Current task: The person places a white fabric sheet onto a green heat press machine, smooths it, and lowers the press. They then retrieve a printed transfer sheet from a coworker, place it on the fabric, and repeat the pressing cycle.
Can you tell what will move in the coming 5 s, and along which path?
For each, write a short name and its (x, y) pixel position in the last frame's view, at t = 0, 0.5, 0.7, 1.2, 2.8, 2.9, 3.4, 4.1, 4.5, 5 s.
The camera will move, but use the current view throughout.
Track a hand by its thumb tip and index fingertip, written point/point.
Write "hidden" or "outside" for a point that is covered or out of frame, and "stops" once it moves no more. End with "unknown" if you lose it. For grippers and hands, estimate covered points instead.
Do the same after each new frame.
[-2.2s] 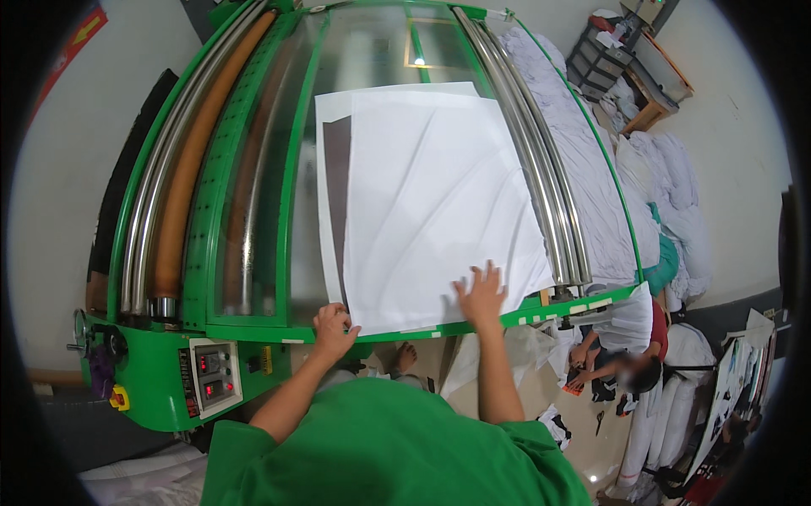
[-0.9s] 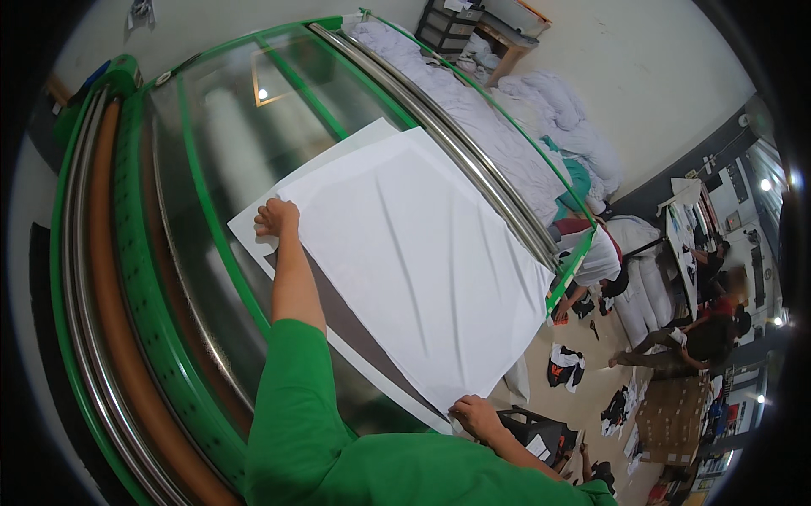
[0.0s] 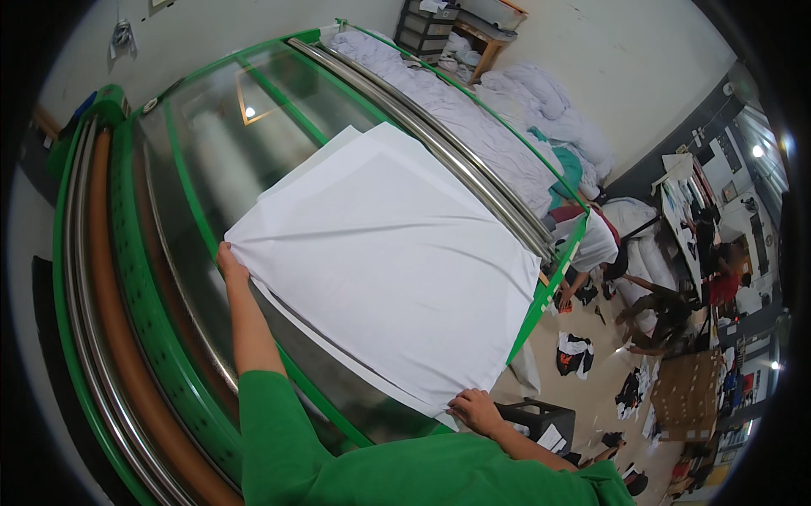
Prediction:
white fabric sheet: (395, 263) (400, 264) (398, 263) (389, 273) (355, 281) (351, 285) (350, 287) (354, 304) (351, 308) (346, 304)
printed transfer paper: (376, 268) (376, 268) (376, 268) (373, 275) (345, 282) (341, 286) (338, 284) (332, 294) (327, 306) (326, 307)
left hand: (225, 237)/(232, 240) (242, 246)/(234, 247) (237, 251)/(234, 251) (220, 264)/(220, 262) (214, 240)/(191, 223) (231, 252)/(208, 234) (236, 258)/(207, 237) (367, 438)/(316, 399) (378, 472)/(321, 445) (389, 444)/(345, 460)
right hand: (450, 414)/(453, 406) (451, 415)/(456, 410) (450, 417)/(454, 411) (456, 433)/(457, 424) (421, 412)/(432, 363) (432, 395)/(448, 346) (423, 440)/(414, 401) (429, 365)/(427, 342) (480, 305)/(502, 279) (402, 240)/(411, 205)

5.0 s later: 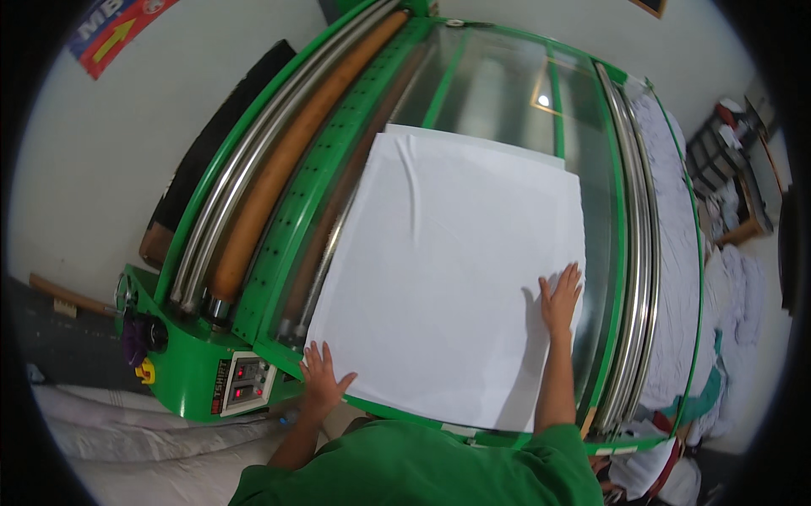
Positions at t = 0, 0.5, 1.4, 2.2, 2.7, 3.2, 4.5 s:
white fabric sheet: (456, 272) (441, 258) (447, 268) (455, 277) (459, 290) (464, 317) (461, 254)
printed transfer paper: (447, 266) (433, 253) (439, 264) (447, 271) (451, 282) (456, 307) (452, 247)
left hand: (354, 375)/(321, 344) (367, 390)/(322, 358) unknown
right hand: (541, 281)/(573, 266) (550, 192)/(570, 179) (559, 202)/(583, 189) (555, 336)/(582, 315) (538, 378)/(571, 358) (513, 435)/(551, 426) (507, 371)/(548, 355)

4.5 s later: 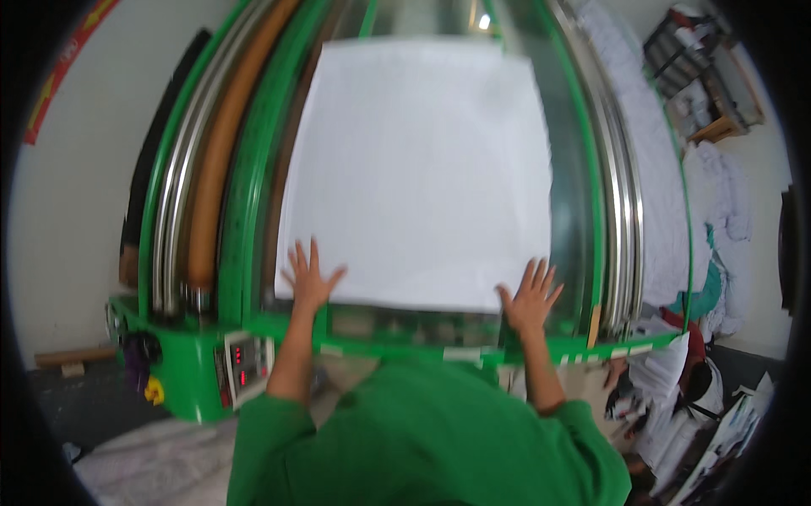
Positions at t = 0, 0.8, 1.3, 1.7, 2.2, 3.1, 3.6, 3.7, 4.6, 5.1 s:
white fabric sheet: (418, 171) (416, 178) (411, 183) (394, 186) (361, 176) (313, 170) (320, 178) (319, 178) (318, 180) (313, 180)
printed transfer paper: (408, 166) (405, 173) (401, 177) (383, 182) (351, 175) (305, 170) (312, 180) (311, 180) (309, 182) (304, 182)
left hand: (347, 271)/(311, 239) (361, 306)/(320, 255) (373, 313)/(330, 263) (365, 310)/(319, 273) (322, 279)/(282, 263) (319, 273)/(286, 255) (316, 269)/(279, 257) stops
right hand: (498, 282)/(537, 258) (495, 322)/(537, 289) (480, 304)/(522, 273) (450, 245)/(479, 201) (421, 216)/(447, 174) unknown

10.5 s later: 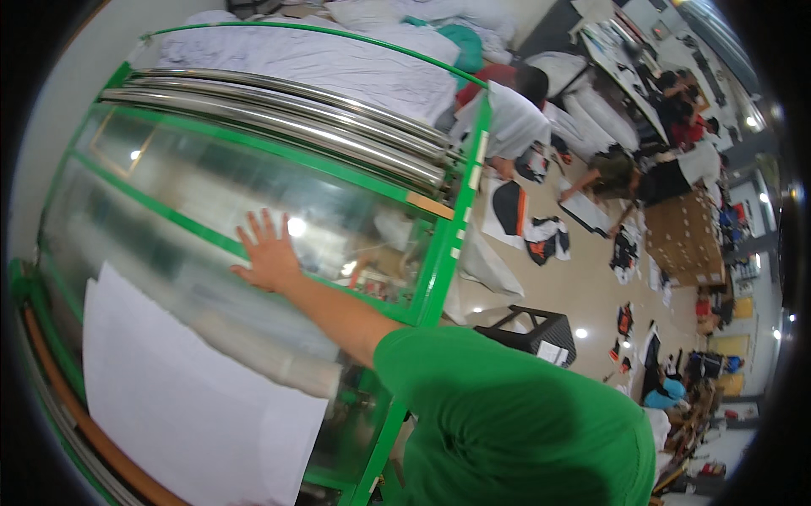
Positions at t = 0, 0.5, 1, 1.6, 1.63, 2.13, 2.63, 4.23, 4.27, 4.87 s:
white fabric sheet: (184, 411) (184, 411) (184, 411) (184, 411) (184, 411) (184, 411) (184, 411) (192, 431) (195, 431) (204, 449)
printed transfer paper: (171, 420) (171, 420) (171, 420) (171, 420) (171, 420) (171, 420) (171, 420) (186, 440) (191, 442) (203, 459)
left hand: (262, 499)/(239, 500) (223, 494)/(204, 502) (317, 443)/(272, 432) (217, 498)/(200, 503) (221, 499)/(204, 504) (256, 480)/(236, 489) (271, 463)/(244, 467) (333, 398)/(295, 386) (360, 398)/(319, 380) (225, 427)/(206, 435)

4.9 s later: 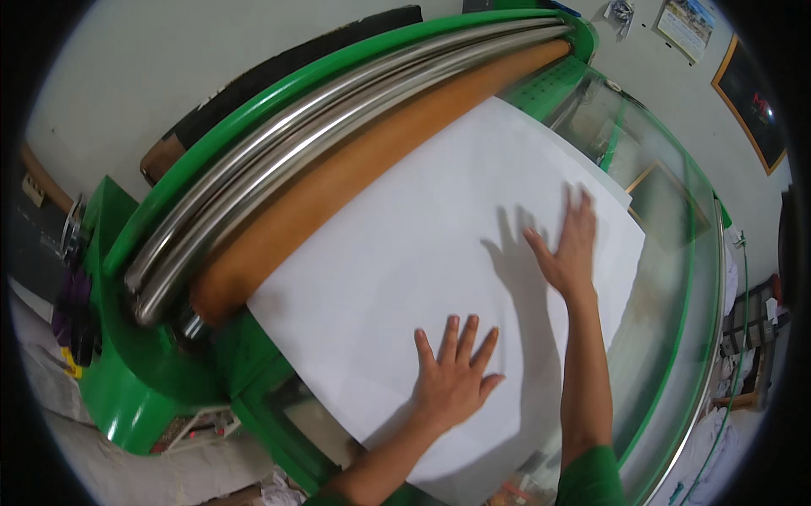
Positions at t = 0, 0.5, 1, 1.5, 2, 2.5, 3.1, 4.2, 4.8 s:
white fabric sheet: (454, 291) (449, 272) (453, 268) (446, 282) (445, 284) (443, 284) (439, 293) (439, 296) (432, 304)
printed transfer paper: (442, 281) (439, 261) (443, 258) (435, 274) (433, 277) (434, 276) (430, 285) (431, 289) (424, 298)
left hand: (500, 376)/(494, 333) (506, 409)/(501, 354) (498, 418)/(498, 351) (496, 417)/(499, 348) (498, 417)/(497, 340) (356, 331)/(327, 275) (364, 389)/(335, 296) (358, 403)/(339, 302) (367, 360)/(329, 282)
right hand: (533, 236)/(572, 192) (518, 194)/(537, 174) (538, 180)/(563, 169) (549, 183)/(572, 173) (548, 182)/(572, 172) (549, 184)/(574, 172) (554, 185)/(578, 171) (551, 181)/(576, 166) (556, 174)/(578, 158)

